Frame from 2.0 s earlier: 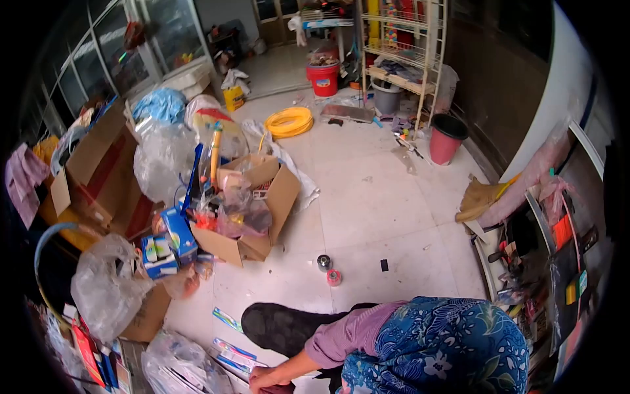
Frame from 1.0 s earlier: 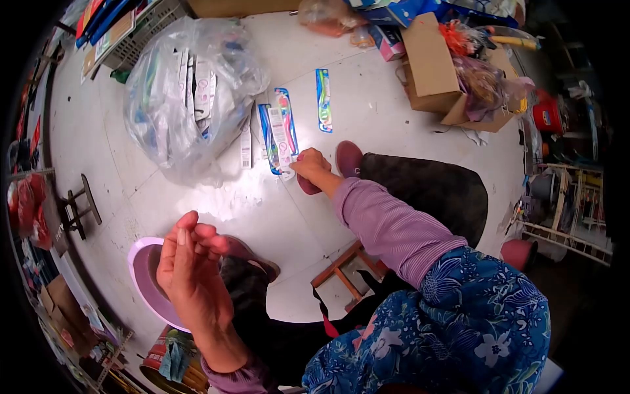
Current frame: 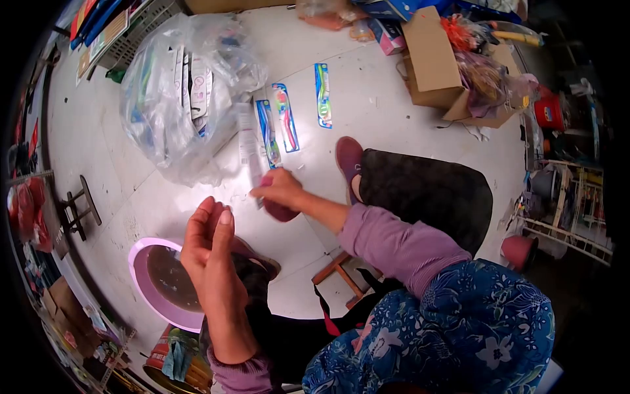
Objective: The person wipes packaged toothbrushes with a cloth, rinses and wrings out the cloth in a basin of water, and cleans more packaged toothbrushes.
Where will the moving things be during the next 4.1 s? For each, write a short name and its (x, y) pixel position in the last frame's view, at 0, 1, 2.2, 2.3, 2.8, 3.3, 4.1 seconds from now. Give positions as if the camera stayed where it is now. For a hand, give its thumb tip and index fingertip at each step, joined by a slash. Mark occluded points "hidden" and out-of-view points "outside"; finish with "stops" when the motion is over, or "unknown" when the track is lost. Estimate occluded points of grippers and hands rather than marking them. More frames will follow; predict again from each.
maroon cloth: (279, 204) (320, 136) (337, 208) (336, 212) (319, 225) (420, 62) (291, 217)
packaged purple toothbrush: (250, 153) (191, 185) (222, 153) (230, 156) (222, 172) (214, 189) (248, 145)
packaged green toothbrush: (323, 96) (323, 90) (224, 106) (240, 105) (165, 103) (222, 125) (288, 154)
left hand: (223, 214)/(212, 201) (186, 208)/(197, 210) (260, 219)/(235, 165) (267, 224)/(232, 161) (223, 212)/(219, 173) (254, 230)/(236, 190) (313, 230)/(301, 207)
right hand: (253, 195)/(264, 190) (318, 116)/(321, 115) (299, 203)/(283, 182) (302, 213)/(293, 189) (285, 235)/(254, 197) (419, 52)/(414, 53) (323, 237)/(310, 243)

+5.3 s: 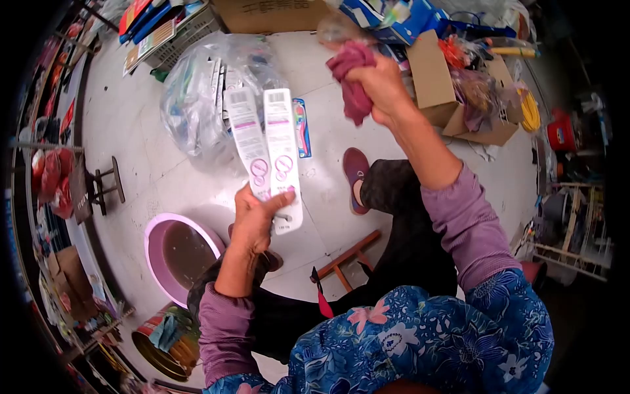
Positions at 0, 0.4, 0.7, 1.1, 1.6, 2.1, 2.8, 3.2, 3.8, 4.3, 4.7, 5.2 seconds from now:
maroon cloth: (351, 79) (316, 161) (316, 159) (309, 163) (284, 156) (281, 144) (281, 137) (306, 144) (311, 140) (285, 135) (280, 182) (281, 138)
packaged purple toothbrush: (250, 148) (251, 142) (267, 152) (279, 150) hidden hidden hidden (279, 146) (282, 162) (290, 176) (291, 167) (303, 184)
packaged green toothbrush: (282, 158) (276, 145) (287, 151) (290, 147) (280, 165) (285, 170) (301, 180) (279, 165) (271, 174) hidden hidden hidden
left hand: (294, 196)/(287, 178) (292, 189)/(283, 169) (305, 189)/(289, 169) (319, 200)/(289, 163) (295, 203)/(298, 186) (308, 210)/(306, 196) (317, 207)/(310, 202) (289, 197)/(262, 166) (294, 198)/(297, 179) (307, 211)/(306, 186) (306, 218)/(307, 204) (312, 219)/(307, 210)
right hand: (343, 74)/(337, 61) (286, 150)/(279, 136) (296, 153)/(291, 141) (289, 158)/(291, 144) (275, 188)/(271, 158) (272, 165)/(267, 144) (282, 141)/(274, 131) (278, 119)/(285, 114) (283, 112)/(279, 120) (281, 142)/(275, 127) (276, 191)/(266, 172) (288, 142)/(271, 140)

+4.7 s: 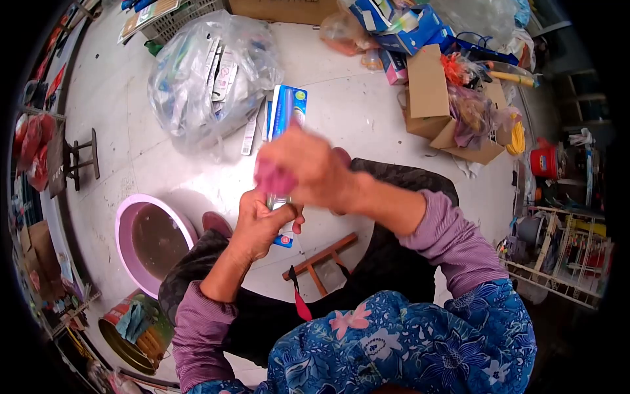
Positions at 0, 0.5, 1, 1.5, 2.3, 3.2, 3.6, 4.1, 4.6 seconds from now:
maroon cloth: (277, 172) (281, 125) (320, 79) (297, 197) (301, 192) (315, 85) (260, 156) (343, 83) (336, 82)
packaged purple toothbrush: (285, 158) (294, 177) (293, 173) (273, 199) (235, 158) (284, 167) (261, 176) (269, 168) (260, 162)
left hand: (296, 214)/(298, 199) (300, 215)/(295, 206) (282, 223)/(281, 210) (257, 225)/(258, 207) (227, 148)/(254, 150) (300, 220)/(301, 185) (286, 197)/(283, 185) (290, 180)/(282, 170) (278, 181)/(275, 161)
right hand: (269, 181)/(264, 160) (288, 131)/(272, 126) (321, 82)/(313, 76) (315, 196)/(296, 186) (271, 179)/(263, 173) (307, 69)/(305, 57) (261, 186)/(248, 171) (359, 44)/(356, 51) (331, 70)/(332, 61)

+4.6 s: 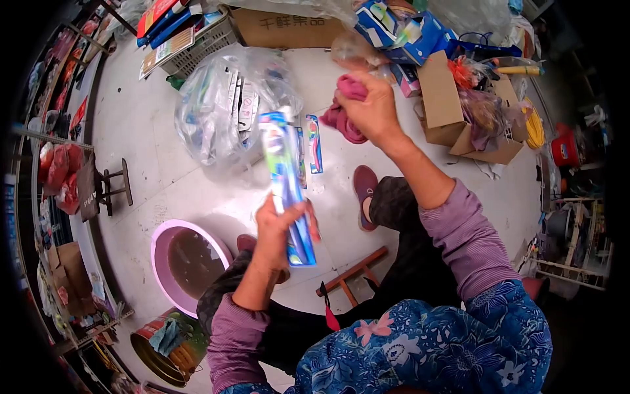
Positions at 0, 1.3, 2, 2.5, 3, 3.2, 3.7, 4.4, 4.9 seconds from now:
maroon cloth: (346, 108) (265, 135) (316, 181) (307, 180) (315, 180) (324, 207) (327, 210) (347, 194) (339, 204)
packaged blue toothbrush: (300, 158) (300, 158) (300, 158) (295, 150) (282, 164) (268, 190) (277, 195) (300, 169) (283, 174)
packaged pink toothbrush: hidden hidden (287, 152) (292, 150) (279, 142) (257, 158) (261, 160) (278, 178) (278, 186)
left hand: (303, 202)/(300, 185) (232, 179)/(237, 175) (226, 187)/(229, 181) (231, 187)/(233, 181) (253, 172)/(247, 170) (284, 177)/(276, 165) (274, 179)/(280, 165) (284, 196)/(295, 177) (301, 206)/(298, 187)
right hand: (341, 97)/(341, 89) (244, 129)/(252, 125) (303, 167)/(310, 164) (296, 165)/(303, 162) (292, 174)/(295, 173) (296, 208)/(301, 203) (299, 217)/(297, 208) (321, 188)/(306, 181) (304, 199)/(293, 192)

